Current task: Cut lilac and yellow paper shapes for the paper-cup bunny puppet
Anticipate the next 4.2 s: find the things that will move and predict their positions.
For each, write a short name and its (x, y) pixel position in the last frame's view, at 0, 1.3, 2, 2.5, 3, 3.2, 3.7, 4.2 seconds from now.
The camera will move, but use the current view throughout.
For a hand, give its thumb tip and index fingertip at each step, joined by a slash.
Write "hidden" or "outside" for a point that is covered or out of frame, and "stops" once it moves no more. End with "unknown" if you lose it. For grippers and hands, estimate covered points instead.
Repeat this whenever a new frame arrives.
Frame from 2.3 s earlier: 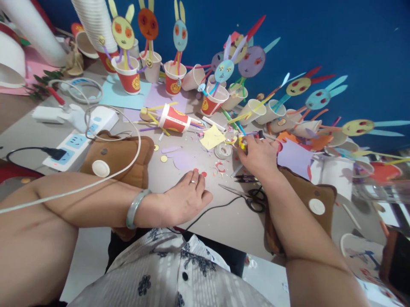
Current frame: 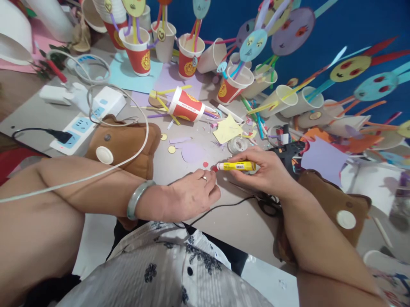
yellow glue pen: (236, 166) (229, 170) (233, 167) (234, 159) (228, 160) (226, 163) (241, 154) (261, 153)
left hand: (209, 199)/(213, 185) (208, 203)/(210, 188) (211, 203)/(210, 188) (208, 200)/(209, 188) (210, 206)/(211, 189) (209, 207)/(214, 189) (212, 202)/(214, 188) (245, 171)/(229, 165)
right hand: (230, 168)/(229, 166) (221, 171)/(224, 173) (225, 167)/(225, 167) (226, 162)/(228, 163) (218, 163)/(223, 166) (217, 164)/(220, 166) (229, 155)/(234, 153) (254, 153)/(253, 148)

